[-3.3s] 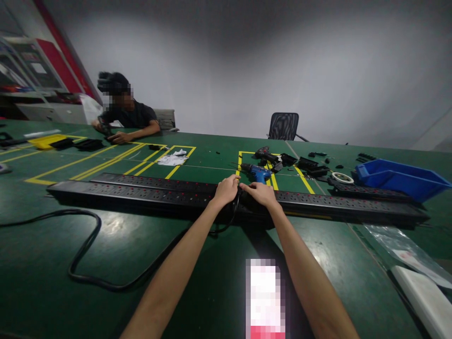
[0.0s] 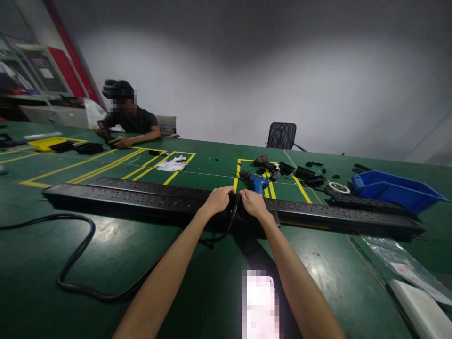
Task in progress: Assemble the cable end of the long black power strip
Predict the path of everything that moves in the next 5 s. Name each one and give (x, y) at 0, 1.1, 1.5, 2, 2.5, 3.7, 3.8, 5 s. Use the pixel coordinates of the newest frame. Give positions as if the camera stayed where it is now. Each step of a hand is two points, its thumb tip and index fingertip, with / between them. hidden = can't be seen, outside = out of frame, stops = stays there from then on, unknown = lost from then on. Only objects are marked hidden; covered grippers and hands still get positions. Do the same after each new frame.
right hand: (241, 190)/(243, 197) (241, 191)/(243, 197) (242, 189)/(243, 197) (246, 185)/(241, 193) (266, 178)/(257, 184) (247, 191)/(243, 191) (247, 191)/(243, 191) (239, 201)/(235, 194)

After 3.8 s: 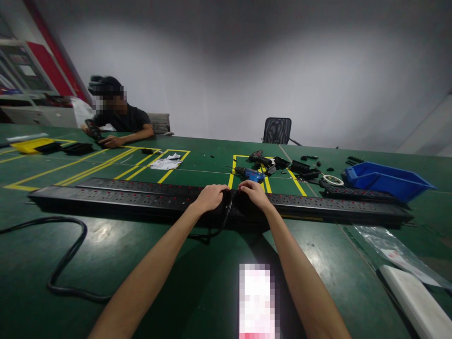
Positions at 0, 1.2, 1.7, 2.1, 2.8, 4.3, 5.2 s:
right hand: (242, 186)/(238, 186) (234, 196)/(230, 190) (231, 192)/(229, 191) (236, 198)/(229, 190) (233, 198)/(231, 190) (227, 196)/(232, 190) (236, 189)/(232, 192)

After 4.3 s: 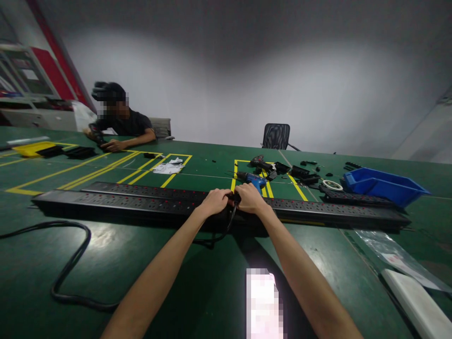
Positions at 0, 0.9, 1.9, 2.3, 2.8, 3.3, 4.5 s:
right hand: (231, 201)/(236, 195) (239, 194)/(235, 197) (231, 198)/(235, 194) (233, 197)/(236, 194) (234, 194)/(234, 196) (236, 202)/(236, 196) (235, 195)/(239, 191)

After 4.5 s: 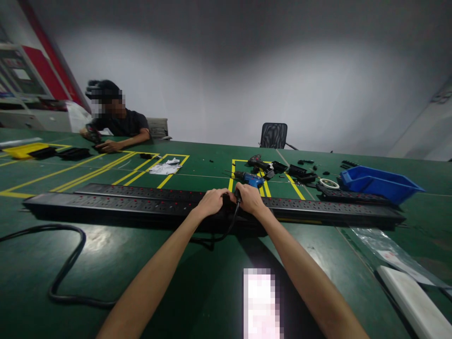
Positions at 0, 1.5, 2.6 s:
right hand: (232, 194)/(237, 191) (264, 188)/(264, 192) (272, 190)/(275, 197)

